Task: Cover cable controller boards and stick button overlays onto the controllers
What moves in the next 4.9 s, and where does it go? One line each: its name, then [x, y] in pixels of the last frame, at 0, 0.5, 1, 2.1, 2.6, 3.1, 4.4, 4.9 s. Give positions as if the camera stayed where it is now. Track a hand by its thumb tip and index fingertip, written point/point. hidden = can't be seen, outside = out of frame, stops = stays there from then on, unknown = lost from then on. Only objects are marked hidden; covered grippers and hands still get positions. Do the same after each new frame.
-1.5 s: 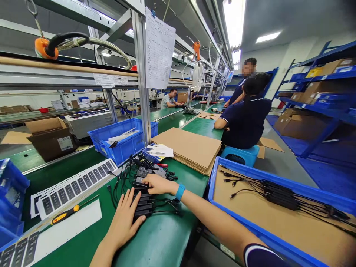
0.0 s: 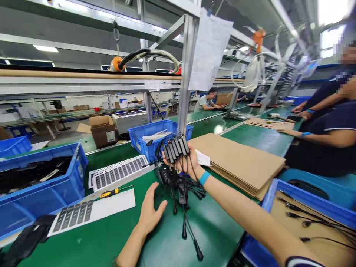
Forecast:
bunch of black cable controllers: [176, 148] [213, 141] outside outside hidden hidden outside outside
bunch of black cable controllers: [174, 180] [174, 180] [174, 180] [174, 180] [168, 184] [168, 185] [160, 242] [162, 241]
left hand: [162, 200]/[157, 184] [172, 197]/[174, 195] [239, 198]/[244, 204] outside [155, 191]/[163, 180] [153, 202]/[160, 198] [152, 256]/[158, 238] unknown
right hand: [181, 142]/[165, 149] [207, 132]/[191, 139] outside/[322, 264] outside [181, 196]/[180, 182] unknown

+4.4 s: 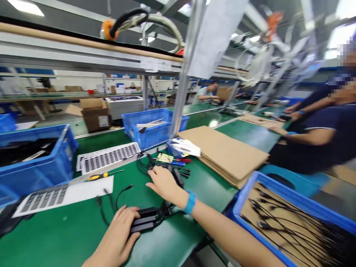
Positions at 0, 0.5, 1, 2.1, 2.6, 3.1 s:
right hand: [147, 187]/[148, 181] [148, 206]/[142, 197] [149, 166]/[150, 161] [145, 198]/[139, 201] [141, 233]/[141, 200] unknown

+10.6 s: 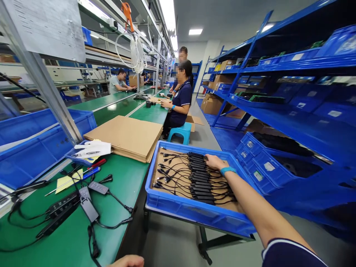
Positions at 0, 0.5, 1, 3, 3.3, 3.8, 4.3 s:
brown cardboard sheet: [126, 134] [126, 134] [131, 134] [170, 157] [226, 179] [197, 181] [201, 182]
right hand: [200, 158]/[201, 155] [137, 155]/[137, 148] [131, 149]/[131, 147] [168, 111]/[173, 111] [205, 139]/[212, 143] [185, 151]/[187, 149] [188, 161]/[190, 154]

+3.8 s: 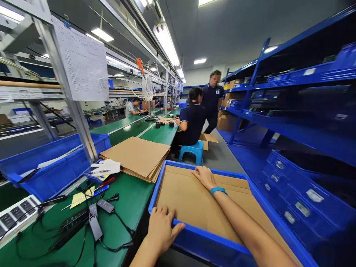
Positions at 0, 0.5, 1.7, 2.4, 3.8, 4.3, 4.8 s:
bunch of black cable controllers: [83, 221] [83, 221] [73, 237] outside outside outside outside
brown cardboard sheet: [209, 208] [214, 209] [179, 189] stops
left hand: [185, 224]/[176, 213] [185, 223]/[173, 218] outside outside outside outside/[56, 259] outside
right hand: [193, 171]/[196, 170] [197, 183]/[200, 175] [88, 230]/[83, 232] [59, 253]/[55, 258] [75, 222]/[71, 217] [64, 251]/[59, 254] [71, 238]/[63, 227]

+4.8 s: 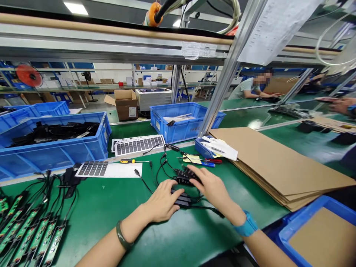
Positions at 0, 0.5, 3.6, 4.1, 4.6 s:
bunch of black cable controllers: [182, 194] [183, 198] [199, 176] [290, 236] outside
left hand: [178, 208]/[184, 191] [179, 212]/[184, 191] [171, 186]/[171, 191] unknown
right hand: [191, 179]/[187, 167] [207, 189]/[211, 189] [206, 161]/[190, 184] unknown

